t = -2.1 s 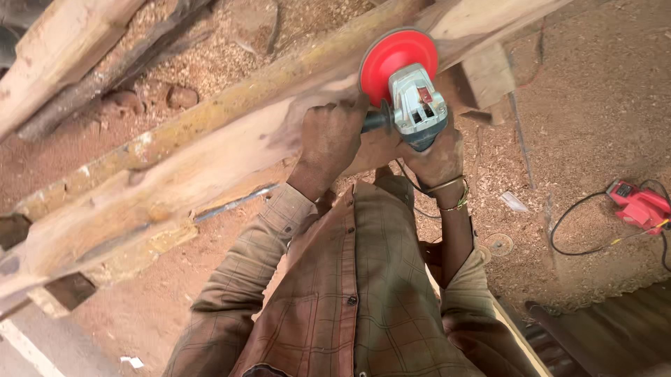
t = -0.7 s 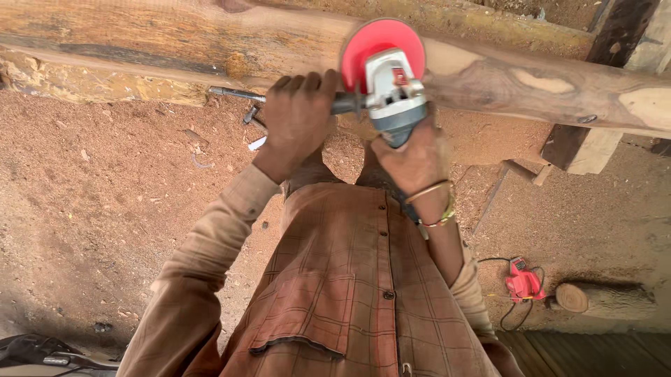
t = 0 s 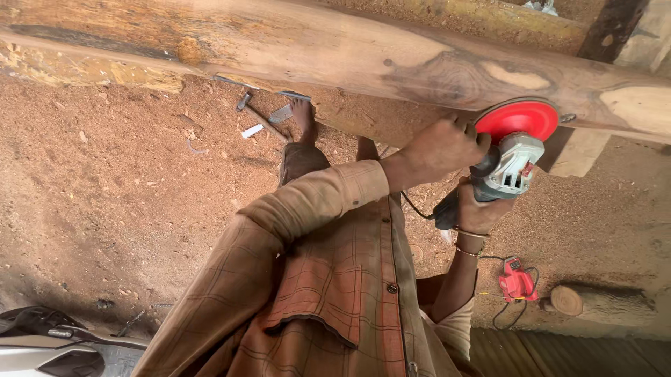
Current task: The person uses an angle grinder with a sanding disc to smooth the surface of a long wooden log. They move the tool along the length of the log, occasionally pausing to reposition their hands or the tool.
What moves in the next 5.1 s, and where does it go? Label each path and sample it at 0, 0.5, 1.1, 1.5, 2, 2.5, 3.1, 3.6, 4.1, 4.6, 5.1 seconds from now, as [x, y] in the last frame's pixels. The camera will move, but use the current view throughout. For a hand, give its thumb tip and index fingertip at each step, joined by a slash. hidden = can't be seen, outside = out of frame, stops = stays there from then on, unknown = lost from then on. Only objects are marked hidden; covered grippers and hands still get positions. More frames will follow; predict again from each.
angle grinder with red sanding disc: [511, 163] [312, 125] [496, 137] [424, 113] [618, 139] [462, 113] [396, 155] [421, 156] [348, 106] [235, 49] [205, 94]
long wooden log: [273, 47] [273, 47] [273, 47] [273, 47] [273, 47] [273, 47] [176, 97] [189, 103] [108, 37] [79, 16] [36, 0]
left hand: [464, 149]/[473, 135] [286, 138]/[278, 140] [433, 138]/[435, 128] [387, 123]/[375, 127] [479, 124]/[497, 114] [125, 111]/[139, 101] [80, 97]/[97, 87] [86, 78]/[106, 75] outside outside outside
right hand: [467, 180]/[500, 170] [333, 169]/[358, 132] [474, 176]/[510, 151] [429, 167]/[462, 126] [573, 156]/[599, 149] [428, 152]/[479, 127] [362, 181]/[391, 163] [375, 182]/[417, 169] [313, 150]/[351, 125] [216, 106]/[244, 69] [184, 142]/[218, 116]

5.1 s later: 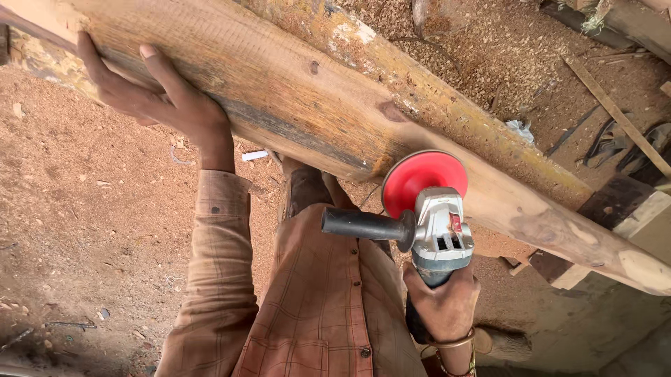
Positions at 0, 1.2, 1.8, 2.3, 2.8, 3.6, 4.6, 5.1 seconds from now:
angle grinder with red sanding disc: [438, 228] [531, 241] [507, 237] [517, 249] [513, 244] [494, 236] [486, 232] [518, 250]
long wooden log: [372, 131] [502, 166] [545, 221] stops
left hand: [148, 64]/[87, 54] [340, 109]/[278, 97] [464, 275]/[483, 226] [454, 235]/[473, 216] [435, 223]/[457, 209] [410, 223]/[429, 203] [410, 213]/[427, 205] [451, 210]/[471, 206]
right hand: [410, 269]/[445, 252] [499, 262]/[531, 254] [479, 264]/[509, 251] [479, 267]/[509, 258] [478, 267]/[507, 253] [466, 263]/[495, 247] [459, 255]/[493, 241] [482, 264]/[514, 258]

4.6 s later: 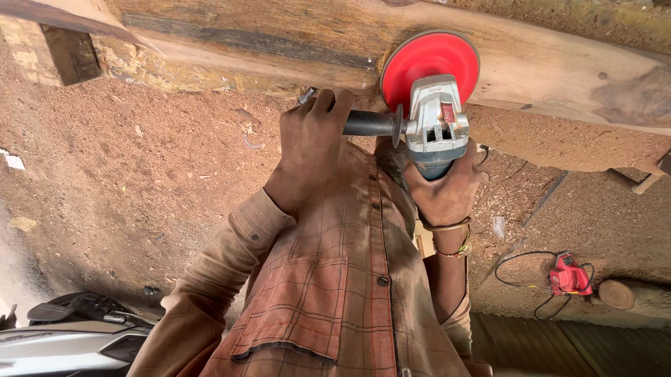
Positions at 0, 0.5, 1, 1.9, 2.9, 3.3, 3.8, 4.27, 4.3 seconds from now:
angle grinder with red sanding disc: [434, 117] [492, 133] [511, 145] [473, 147] [587, 188] [581, 179] [598, 174] [515, 99] [504, 95]
long wooden log: [356, 40] [356, 40] [356, 40] [356, 40] [373, 48] [379, 44] [394, 34] outside outside
left hand: [334, 116]/[342, 98] [392, 105]/[406, 89] [419, 110]/[436, 91] [391, 137]/[399, 121] [267, 83]/[300, 39] [277, 89]/[313, 36] [262, 80]/[288, 40] [231, 152]/[239, 145] [231, 162]/[238, 157]
right hand: [411, 156]/[452, 128] [453, 166]/[498, 149] [471, 170]/[510, 159] [450, 174]/[488, 158] [522, 213]/[577, 199] [517, 212]/[571, 189] [533, 198]/[584, 180] [464, 141]/[524, 115] [462, 136]/[523, 113]

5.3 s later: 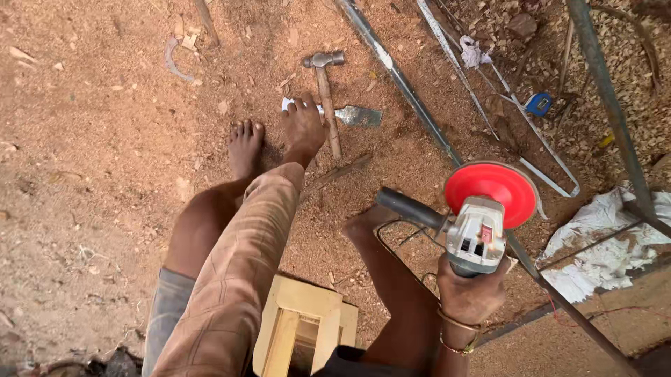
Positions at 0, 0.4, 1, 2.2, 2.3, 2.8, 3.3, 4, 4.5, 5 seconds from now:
angle grinder with red sanding disc: [477, 232] [502, 223] [440, 196] [458, 237] [494, 267] outside hidden outside outside outside
hammer and white-handled chisel: [328, 108] [306, 99] [291, 130] outside outside outside hidden hidden hidden hidden
left hand: [331, 126]/[307, 92] [313, 111]/[289, 82] [290, 146]/[279, 137] [244, 282]/[253, 259] [290, 308]/[299, 274] unknown
right hand: [449, 246]/[495, 248] [461, 232]/[508, 238] [416, 217]/[454, 212] [429, 256]/[461, 258] [461, 280]/[498, 282] outside unknown

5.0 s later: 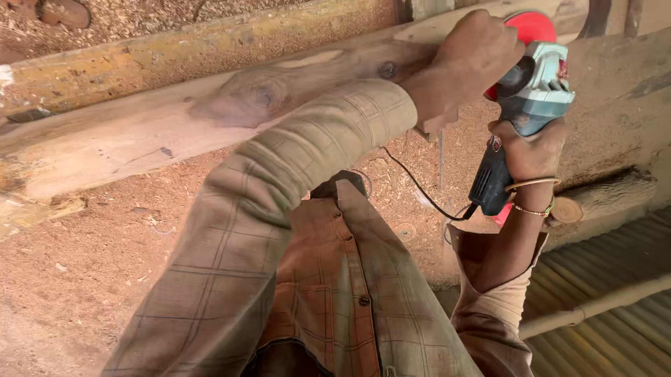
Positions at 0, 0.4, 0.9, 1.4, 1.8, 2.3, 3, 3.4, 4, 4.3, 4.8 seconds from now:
angle grinder with red sanding disc: [533, 89] [272, 148] [294, 152] [375, 103] [135, 185] [260, 150] [316, 133] [181, 154] [450, 98] [239, 116] [225, 114]
left hand: [493, 53]/[492, 55] [224, 165]/[219, 172] [243, 188]/[238, 186] [354, 119]/[352, 100] [109, 229]/[95, 228] [208, 183]/[195, 167] [256, 162]/[254, 146] [162, 184]/[155, 199] [398, 103]/[395, 102] [197, 155]/[190, 156] [186, 166]/[175, 168]
right hand: [491, 120]/[526, 111] [289, 184]/[313, 146] [306, 197]/[326, 156] [276, 131]/[306, 96] [187, 218]/[182, 179] [277, 200]/[296, 155] [318, 177]/[342, 142] [229, 196]/[236, 142] [426, 146]/[443, 126] [278, 170]/[287, 119] [271, 172]/[279, 131]

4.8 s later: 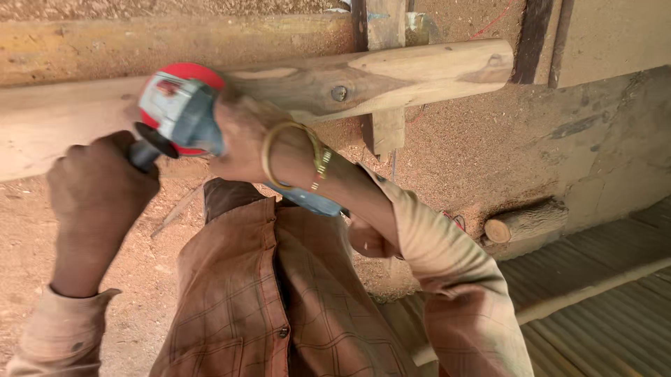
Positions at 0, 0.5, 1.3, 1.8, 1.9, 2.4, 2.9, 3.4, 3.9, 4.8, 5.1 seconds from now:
angle grinder with red sanding disc: [183, 112] [483, 102] [378, 104] [386, 136] [417, 126] [431, 121] [414, 127] [433, 137] [331, 123] [339, 106] [486, 75]
left hand: [149, 160]/[138, 162] [432, 80]/[431, 75] [328, 96]/[332, 85] [341, 131]/[343, 124] [356, 120]/[359, 117] [389, 117]/[388, 117] [380, 103]/[389, 96] [390, 136]/[398, 132] [270, 140]/[275, 127] [295, 136]/[267, 123] [434, 59]/[426, 61]
right hand: [225, 167]/[235, 129] [451, 135]/[479, 123] [379, 136]/[432, 103] [377, 166]/[418, 139] [388, 153]/[421, 138] [392, 149]/[422, 131] [405, 150]/[436, 130] [390, 163]/[419, 146] [322, 154]/[359, 133] [346, 161]/[379, 112] [449, 122]/[468, 102]

